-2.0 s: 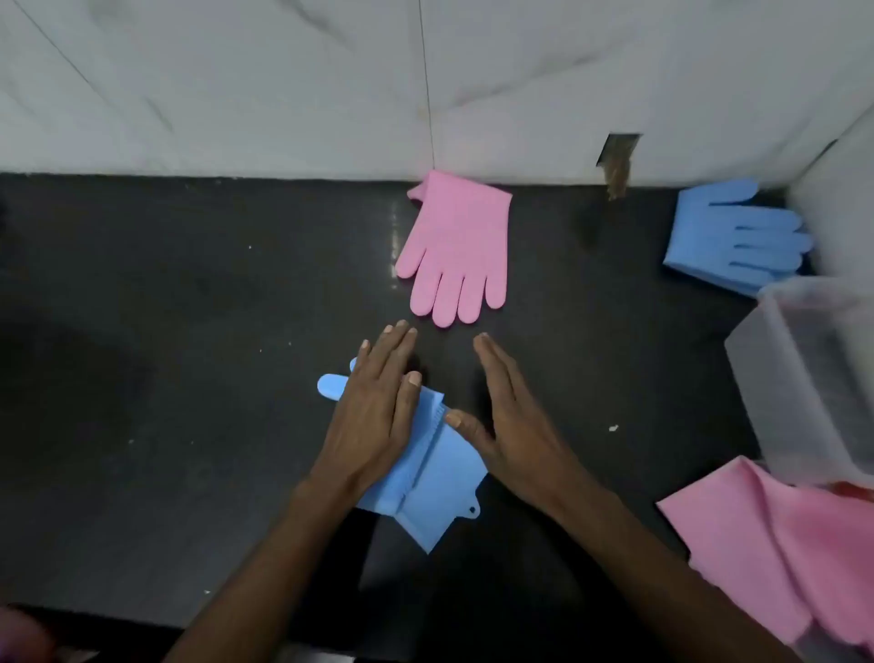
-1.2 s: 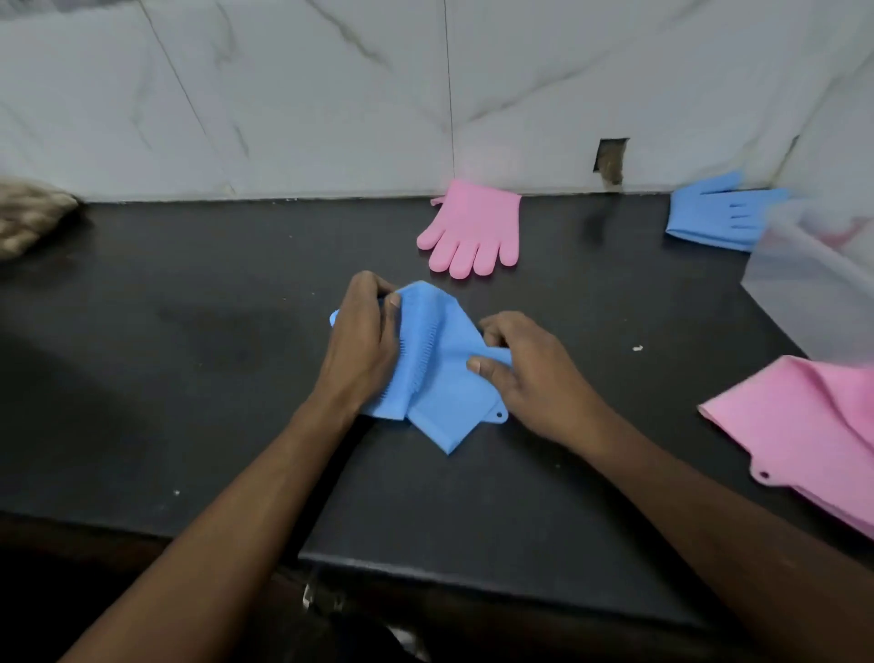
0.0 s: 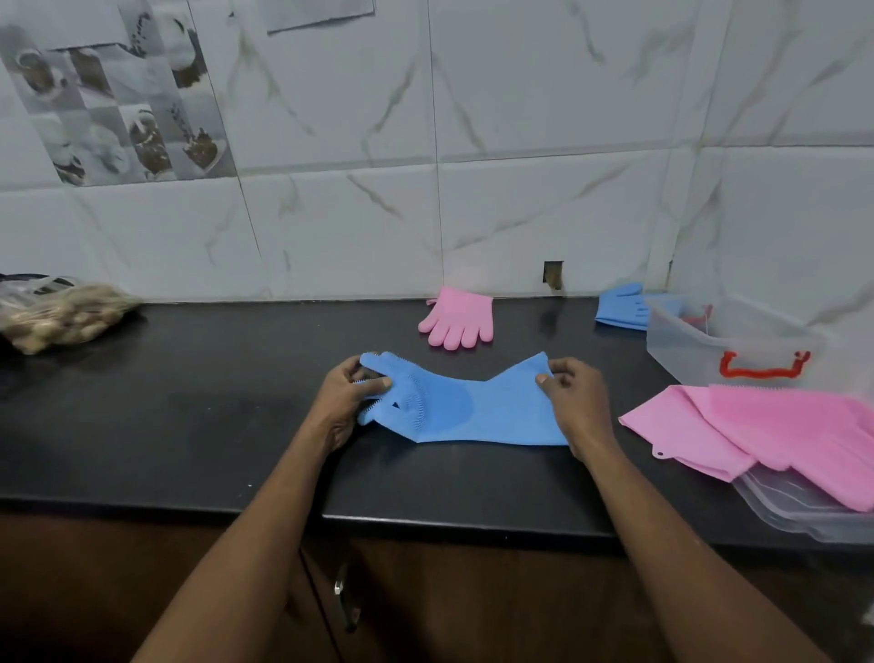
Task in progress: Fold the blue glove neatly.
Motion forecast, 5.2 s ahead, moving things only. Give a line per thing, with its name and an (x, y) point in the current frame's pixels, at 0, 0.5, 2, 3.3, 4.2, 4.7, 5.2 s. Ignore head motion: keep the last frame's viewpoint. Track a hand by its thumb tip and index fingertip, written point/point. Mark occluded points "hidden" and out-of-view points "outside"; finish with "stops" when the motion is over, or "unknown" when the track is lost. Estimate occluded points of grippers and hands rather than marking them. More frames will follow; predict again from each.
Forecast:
blue silicone glove: (464, 409) (458, 355) (479, 413) (470, 436) stops
blue silicone glove: (624, 308) (624, 308) (624, 308) (624, 308) (541, 319) (488, 356) (477, 347)
left hand: (391, 386)/(389, 369) (376, 352)/(381, 328) (397, 398)/(395, 393) (451, 407)/(459, 397) (456, 358)/(459, 361) (469, 358)/(481, 333) (466, 346)/(488, 343)
right hand: (540, 374)/(544, 368) (542, 346)/(539, 331) (572, 396)/(574, 390) (594, 331)/(594, 328) (566, 282)/(580, 273) (568, 391)/(544, 355) (501, 345)/(494, 358)

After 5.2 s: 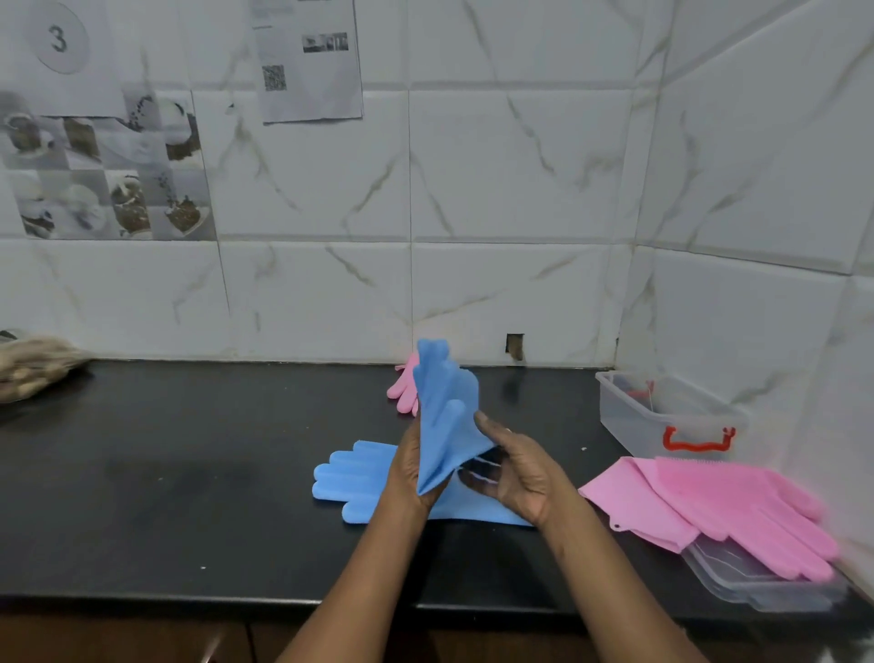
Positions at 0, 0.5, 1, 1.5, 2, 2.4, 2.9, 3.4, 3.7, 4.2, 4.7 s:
blue silicone glove: (444, 503) (444, 503) (444, 503) (444, 503) (444, 503) (444, 503) (444, 503) (444, 503) (444, 503) (418, 491) (432, 492)
blue silicone glove: (445, 417) (460, 460) (464, 471) (442, 475) (435, 474) (432, 482) (425, 479) (428, 482) (436, 481) (420, 472) (435, 479)
left hand: (436, 417)/(457, 416) (337, 424)/(388, 435) (388, 434)/(387, 445) (326, 474)/(350, 466) (355, 453)/(338, 451) (336, 479)/(315, 474) (332, 470)/(315, 476) (343, 462)/(320, 452) (379, 447)/(381, 437) (496, 516)/(495, 485) (533, 505)/(524, 496)
right hand: (470, 418)/(463, 429) (541, 463)/(543, 442) (546, 454)/(548, 442) (558, 474)/(531, 468) (508, 469)/(519, 467) (508, 487)/(523, 486) (512, 458)/(528, 420) (519, 476)/(532, 453) (534, 464)/(546, 468) (534, 493)/(543, 497) (527, 469)/(531, 477)

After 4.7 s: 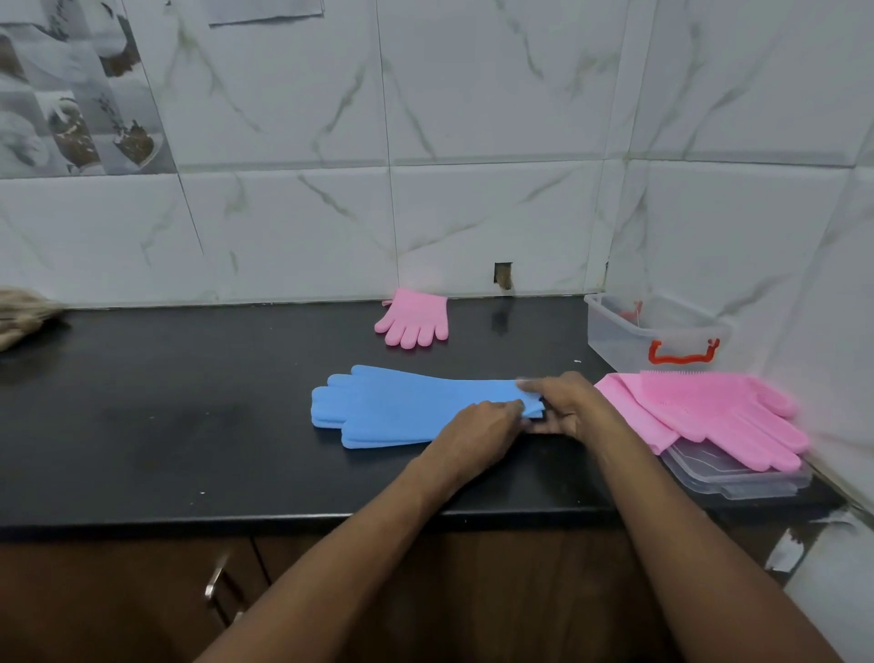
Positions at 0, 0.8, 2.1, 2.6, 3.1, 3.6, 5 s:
blue silicone glove: (423, 417) (440, 429) (465, 415) (447, 418) (414, 408) (432, 412) (330, 378)
blue silicone glove: (425, 403) (422, 413) (456, 401) (447, 392) (414, 395) (430, 398) (333, 366)
left hand: (521, 420)/(512, 414) (462, 389)/(492, 389) (450, 396)/(447, 376) (441, 314)/(474, 374) (418, 370)/(407, 387) (406, 369)/(404, 364) (326, 369)/(328, 363)
right hand: (514, 388)/(519, 396) (507, 376)/(509, 365) (482, 407)/(511, 405) (465, 394)/(462, 376) (411, 435)/(434, 383) (423, 389)/(451, 395) (337, 402)/(355, 373)

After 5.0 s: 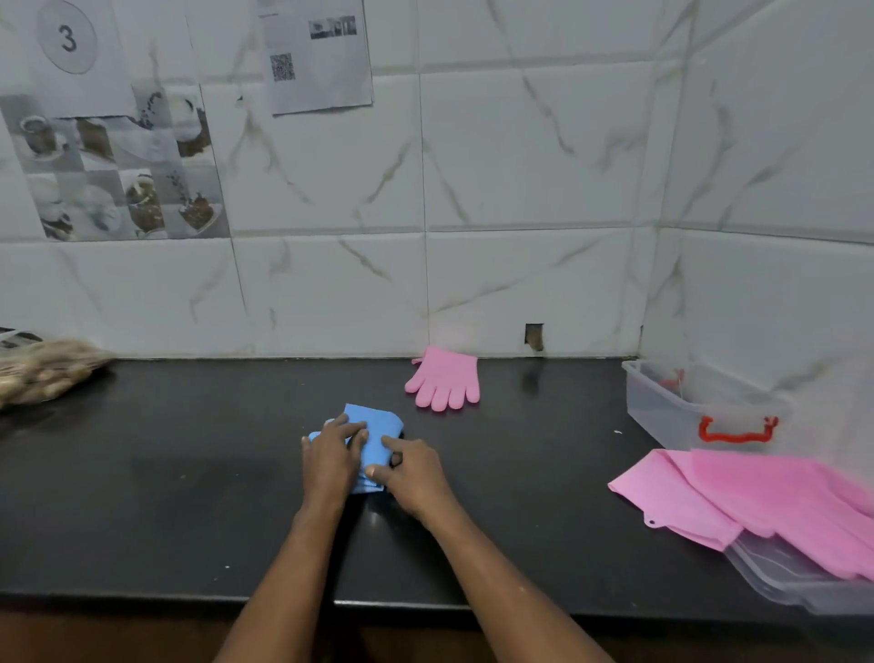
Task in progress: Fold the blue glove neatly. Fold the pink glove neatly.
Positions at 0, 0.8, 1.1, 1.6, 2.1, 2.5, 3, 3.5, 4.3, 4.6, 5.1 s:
blue silicone glove: (370, 450) (363, 434) (350, 442) stops
blue silicone glove: (373, 437) (368, 425) (355, 432) stops
pink silicone glove: (751, 502) (751, 502) (733, 500) (726, 469) (659, 390) (568, 373) (549, 393) (535, 400) (540, 414) (519, 394) (522, 492)
left hand: (360, 432)/(362, 426) (404, 450)/(386, 418) (400, 435)/(398, 445) (429, 458)/(420, 480) (545, 443)/(550, 436) (541, 363)/(551, 375) (497, 313)/(509, 302) (499, 304)/(501, 308) (489, 327)/(479, 324) (455, 330)/(448, 329) (414, 461)/(417, 468)
right hand: (370, 469)/(388, 438) (536, 473)/(533, 459) (707, 490)/(736, 491) (764, 404)/(741, 398) (660, 293)/(656, 280) (596, 284)/(584, 278) (598, 302)/(600, 333) (539, 354)/(529, 332) (537, 403)/(524, 385) (584, 449)/(571, 426) (624, 482)/(639, 486)

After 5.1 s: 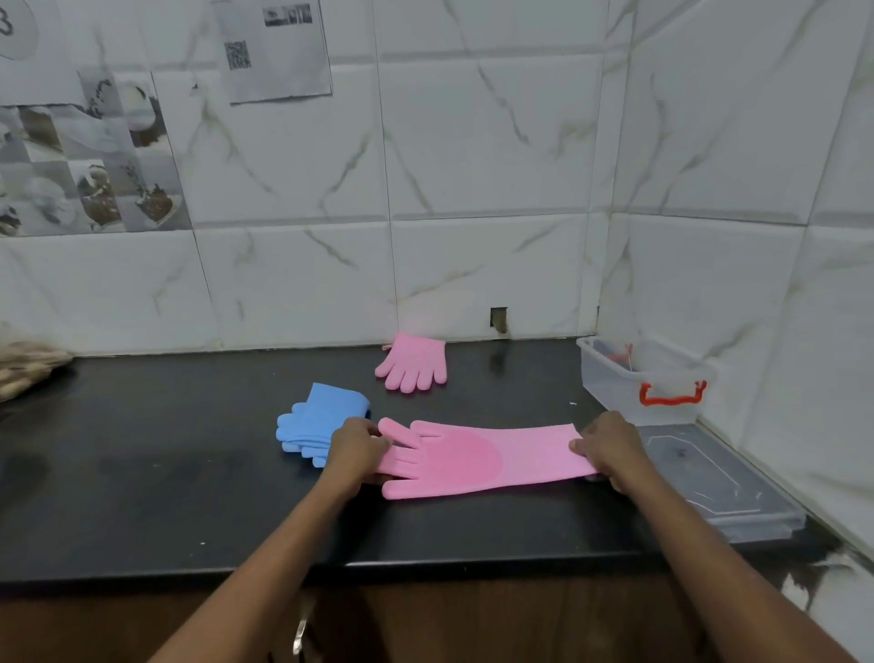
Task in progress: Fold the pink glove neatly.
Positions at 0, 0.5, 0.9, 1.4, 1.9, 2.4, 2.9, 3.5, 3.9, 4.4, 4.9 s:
pink silicone glove: (414, 361) (414, 361) (414, 361) (414, 361) (399, 340) (433, 384) (436, 384) (447, 349) (449, 338) (446, 347) (429, 318)
left hand: (382, 438)/(385, 443) (389, 451)/(397, 447) (454, 469)/(454, 430) (396, 413)/(394, 452) (405, 416)/(389, 441) (408, 431)/(398, 446) (395, 419)/(386, 438) (419, 387)/(414, 388) (452, 353)/(449, 344) (433, 382)/(429, 375) (383, 369)/(471, 376)
right hand: (574, 445)/(587, 448) (568, 442)/(576, 420) (512, 470)/(531, 433) (419, 408)/(407, 385) (426, 372)/(421, 376) (515, 397)/(494, 408) (450, 393)/(462, 387) (484, 331)/(471, 317) (496, 279)/(476, 298) (477, 298)/(469, 292) (464, 277)/(449, 278)

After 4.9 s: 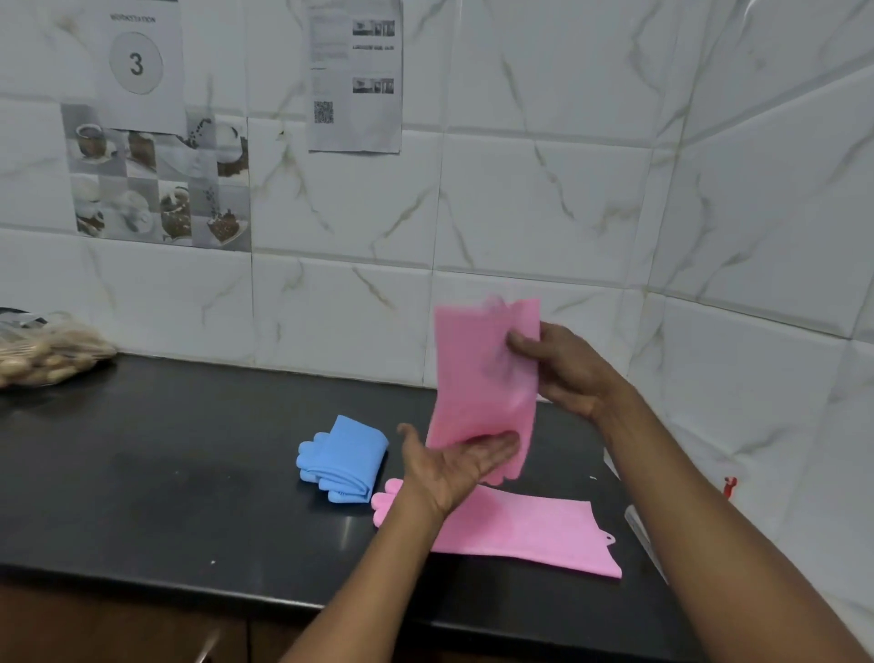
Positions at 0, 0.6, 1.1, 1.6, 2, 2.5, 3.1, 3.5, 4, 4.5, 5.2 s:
pink silicone glove: (483, 383) (502, 452) (490, 404) (506, 390) (490, 513) (488, 515) (486, 518) (490, 516) (489, 516) (493, 515) (498, 516)
left hand: (411, 414)/(495, 435) (496, 413)/(498, 399) (434, 386)/(490, 397) (472, 378)/(491, 366) (396, 425)/(414, 467) (406, 482)/(391, 476) (382, 476)/(384, 457) (407, 469)/(391, 464) (390, 460)/(390, 452) (396, 465)/(402, 470) (486, 530)/(501, 500)
right hand: (504, 340)/(489, 338) (531, 404)/(513, 404) (473, 396)/(461, 396) (564, 437)/(521, 473) (561, 517)/(570, 514) (568, 502)/(581, 510) (587, 525)/(601, 540) (588, 523)/(603, 541) (593, 520)/(601, 537) (603, 525)/(609, 533) (576, 527)/(611, 542)

